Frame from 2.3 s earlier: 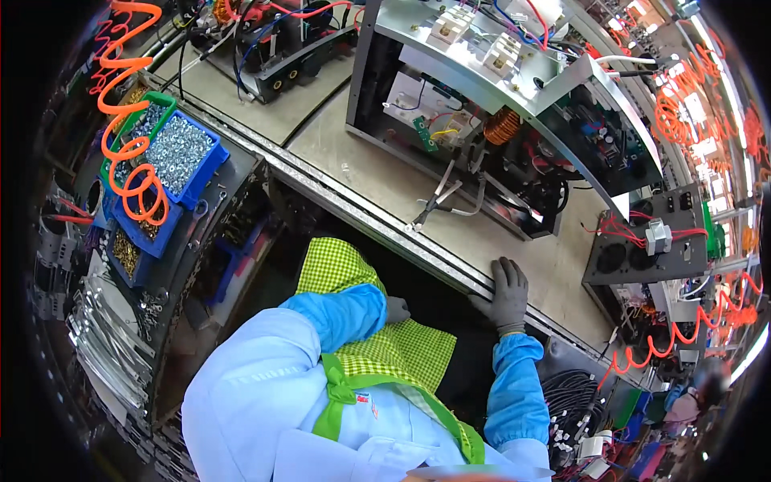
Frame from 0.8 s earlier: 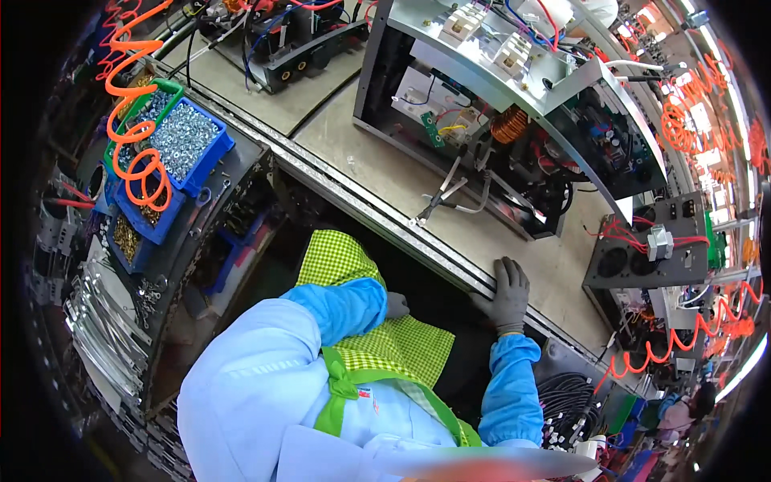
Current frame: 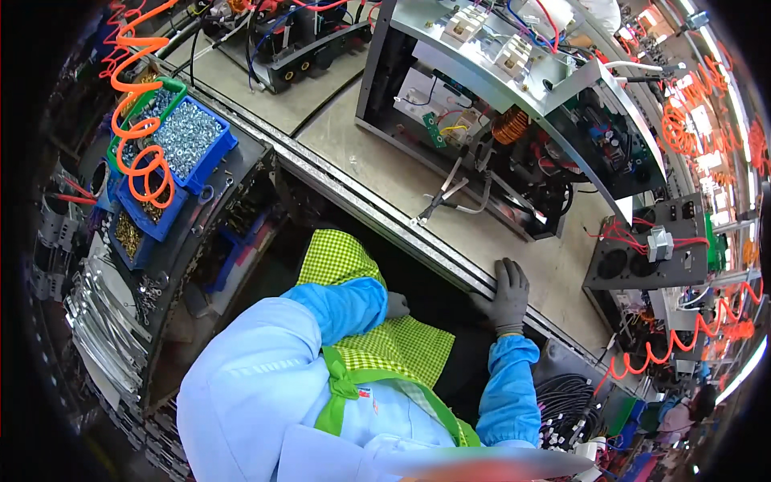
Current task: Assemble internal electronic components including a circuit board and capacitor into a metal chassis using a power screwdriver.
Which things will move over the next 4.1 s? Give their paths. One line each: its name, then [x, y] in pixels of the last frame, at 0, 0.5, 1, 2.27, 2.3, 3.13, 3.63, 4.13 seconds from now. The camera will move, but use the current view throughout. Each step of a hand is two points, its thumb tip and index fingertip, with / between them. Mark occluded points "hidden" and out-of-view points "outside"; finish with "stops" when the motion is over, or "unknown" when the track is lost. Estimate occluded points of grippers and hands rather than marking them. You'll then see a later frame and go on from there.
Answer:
left hand: [406, 313]/[401, 308] [450, 290]/[458, 278] [491, 133]/[450, 100] [437, 134]/[420, 118] [438, 128]/[421, 115] [429, 153]/[434, 135] [415, 163]/[422, 160] [407, 170]/[411, 164]

